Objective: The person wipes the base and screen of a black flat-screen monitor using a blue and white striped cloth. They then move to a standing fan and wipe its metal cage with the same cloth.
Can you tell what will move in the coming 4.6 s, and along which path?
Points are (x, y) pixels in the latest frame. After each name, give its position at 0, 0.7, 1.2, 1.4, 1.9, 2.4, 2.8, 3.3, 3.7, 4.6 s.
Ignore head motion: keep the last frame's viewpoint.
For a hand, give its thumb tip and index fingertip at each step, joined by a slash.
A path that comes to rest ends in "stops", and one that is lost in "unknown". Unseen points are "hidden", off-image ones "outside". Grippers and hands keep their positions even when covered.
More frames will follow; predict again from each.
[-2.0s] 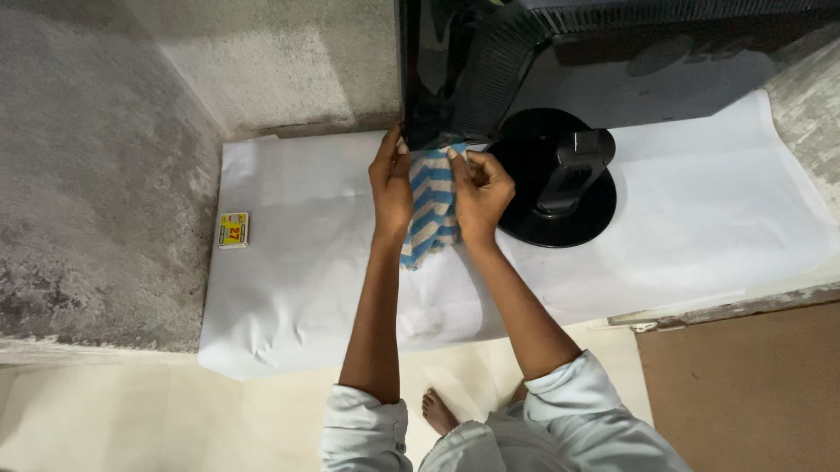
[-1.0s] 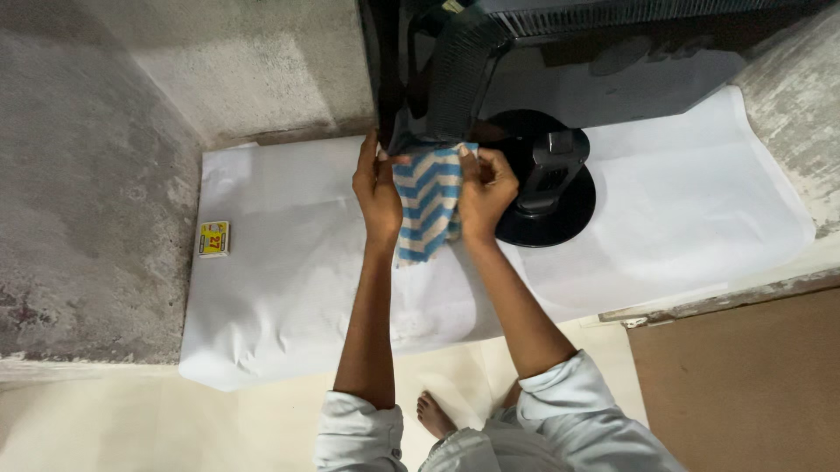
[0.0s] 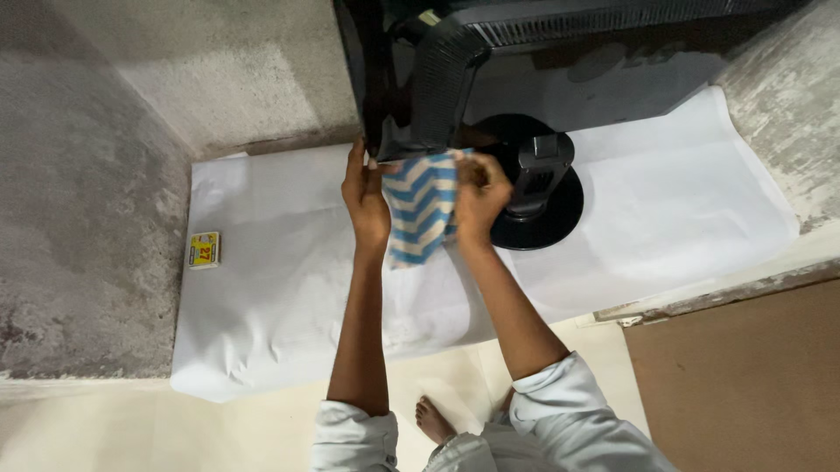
blue and white striped cloth: (420, 206) (493, 255) (478, 249) (482, 253) (476, 250) (467, 215) (472, 229) (502, 208) (484, 207) (487, 192)
black flat-screen monitor: (551, 68) (526, 70) stops
left hand: (375, 165)/(367, 129) (415, 195)/(402, 175) (429, 229)/(442, 197) (429, 227)/(441, 197) (431, 224)/(440, 202) (433, 221)/(429, 194) (429, 228)/(430, 191) (431, 224)/(433, 193) stops
right hand: (460, 160)/(460, 159) (507, 232)/(504, 215) (461, 232)/(453, 217) (464, 232)/(459, 220) (466, 232)/(455, 215) (445, 201)/(437, 183) (458, 231)/(448, 206) (488, 238)/(467, 217) (447, 219)/(440, 198) (454, 197)/(442, 183)

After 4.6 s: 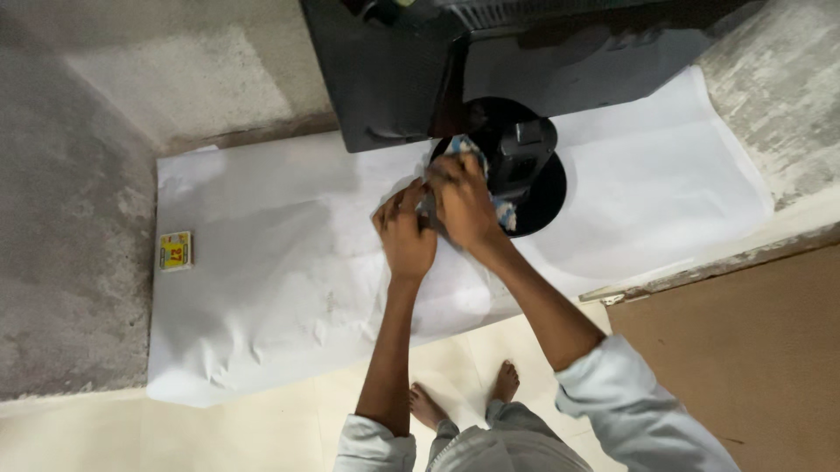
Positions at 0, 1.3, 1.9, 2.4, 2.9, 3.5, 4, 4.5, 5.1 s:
blue and white striped cloth: (475, 181) (538, 222) (595, 217) (589, 196) (568, 178) (579, 200) (569, 189) (578, 176) (580, 193)
left hand: (421, 220)/(424, 184) (467, 213)/(464, 185) (508, 209)/(480, 181) (524, 197)/(484, 171) stops
right hand: (441, 187)/(429, 172) (511, 245)/(501, 238) (571, 216)/(560, 207) (560, 190)/(549, 180) (546, 175)/(537, 169) (553, 199)/(542, 188) (544, 175)/(539, 164) (542, 162)/(538, 152) (548, 167)/(538, 159)

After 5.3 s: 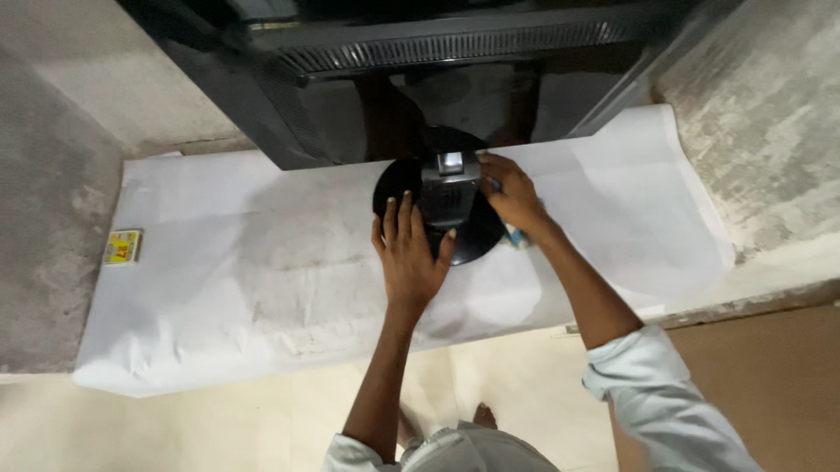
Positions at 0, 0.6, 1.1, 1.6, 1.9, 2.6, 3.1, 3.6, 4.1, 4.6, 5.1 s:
blue and white striped cloth: (509, 212) (510, 220) (507, 268) (507, 268) (507, 267) (509, 262) (515, 263) (545, 288) (505, 301) (501, 292) (512, 282)
black flat-screen monitor: (430, 73) (430, 73) (430, 73) (447, 65) (436, 74) (417, 107) (442, 136) (479, 167) (545, 159) (483, 107) (438, 106)
left hand: (451, 232)/(414, 205) (451, 235)/(414, 207) (449, 236)/(414, 203) (446, 215)/(418, 190) (449, 219)/(417, 198) (483, 223)/(469, 190) (490, 212)/(477, 203) (444, 228)/(444, 215) (465, 225)/(454, 202) (475, 219)/(431, 194) (456, 219)/(445, 204)
right hand: (481, 183)/(471, 169) (484, 196)/(479, 189) (470, 257)/(465, 233) (472, 259)/(466, 238) (477, 250)/(472, 231) (484, 246)/(488, 220) (493, 243)/(492, 218) (495, 250)/(507, 224) (514, 279)/(518, 265) (489, 247)/(491, 239) (483, 245)/(481, 235)

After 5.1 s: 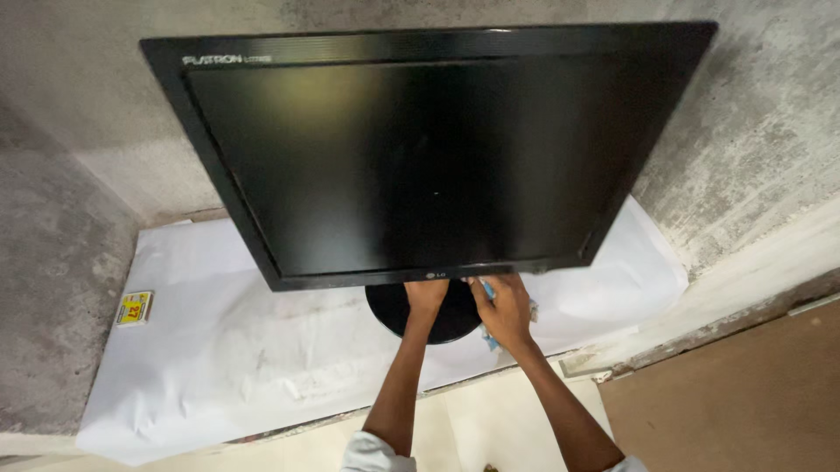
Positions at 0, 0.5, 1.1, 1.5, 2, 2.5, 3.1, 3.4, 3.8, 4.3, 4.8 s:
blue and white striped cloth: (503, 312) (498, 316) (437, 322) (439, 325) (430, 321) (473, 319) (488, 311) (489, 310) (494, 318) (491, 314) (487, 322)
left hand: (449, 263)/(439, 250) (450, 263)/(429, 245) (374, 288)/(374, 286) (366, 289)/(369, 291) (362, 298)/(365, 293) (377, 290)/(368, 278) (431, 283)/(403, 265) (430, 284)/(404, 271) stops
right hand: (474, 280)/(472, 272) (473, 291)/(470, 276) (389, 310)/(384, 287) (417, 340)/(405, 319) (386, 304)/(379, 283) (448, 303)/(440, 287) (456, 281)/(456, 270) (461, 311)/(462, 281) (457, 276)/(456, 264) (455, 271)/(455, 258) (452, 278)/(455, 264)

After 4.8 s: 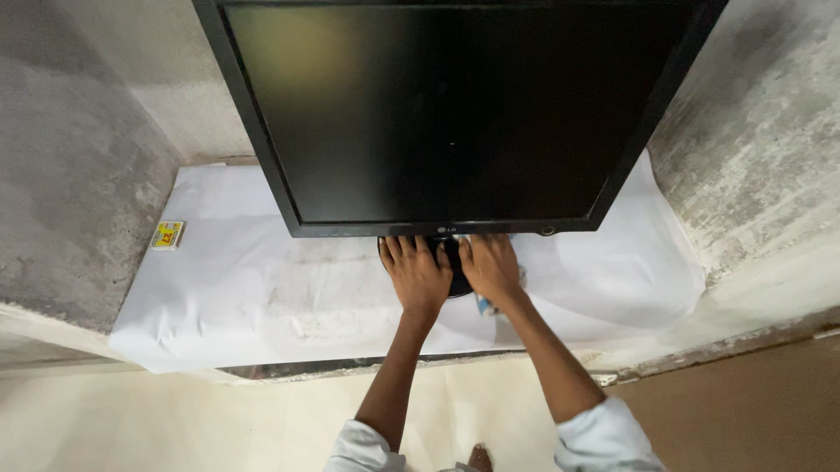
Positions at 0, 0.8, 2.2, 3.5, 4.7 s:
blue and white striped cloth: (493, 286) (498, 282) (573, 35) (561, 34) (661, 32)
left hand: (440, 246)/(415, 227) (442, 247)/(417, 228) (443, 31)/outside outside outside
right hand: (464, 240)/(469, 228) (469, 242)/(475, 227) (543, 60)/(557, 5) outside outside

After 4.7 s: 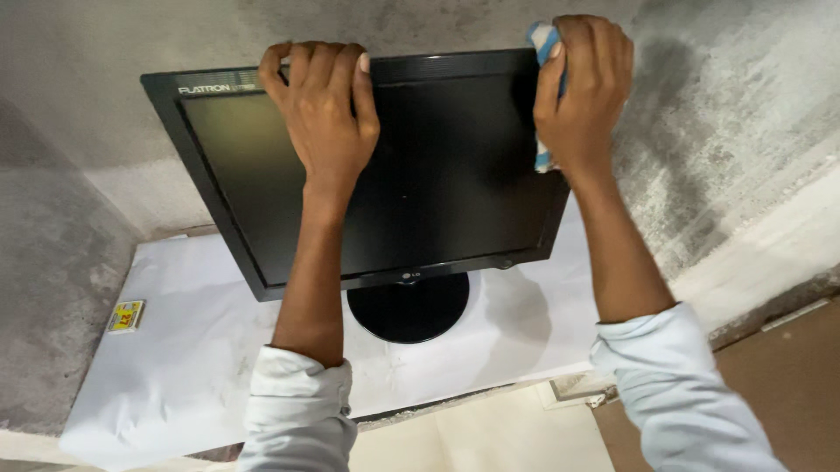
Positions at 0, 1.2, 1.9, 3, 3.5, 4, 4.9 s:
blue and white striped cloth: (551, 92) (521, 128) (538, 133) (526, 171) (502, 187) (465, 209) (485, 235)
left hand: (359, 58)/(361, 52) (462, 51)/(451, 49) (459, 55)/(448, 49) (454, 58)/(446, 51) (457, 59)/(453, 55) (457, 61)/(453, 51) (374, 206)/(362, 165)
right hand: (557, 48)/(555, 24) (499, 148)/(493, 114) (520, 153)/(521, 117) (511, 192)/(505, 163) (489, 209)/(478, 183) (453, 227)/(437, 207) (470, 254)/(464, 228)

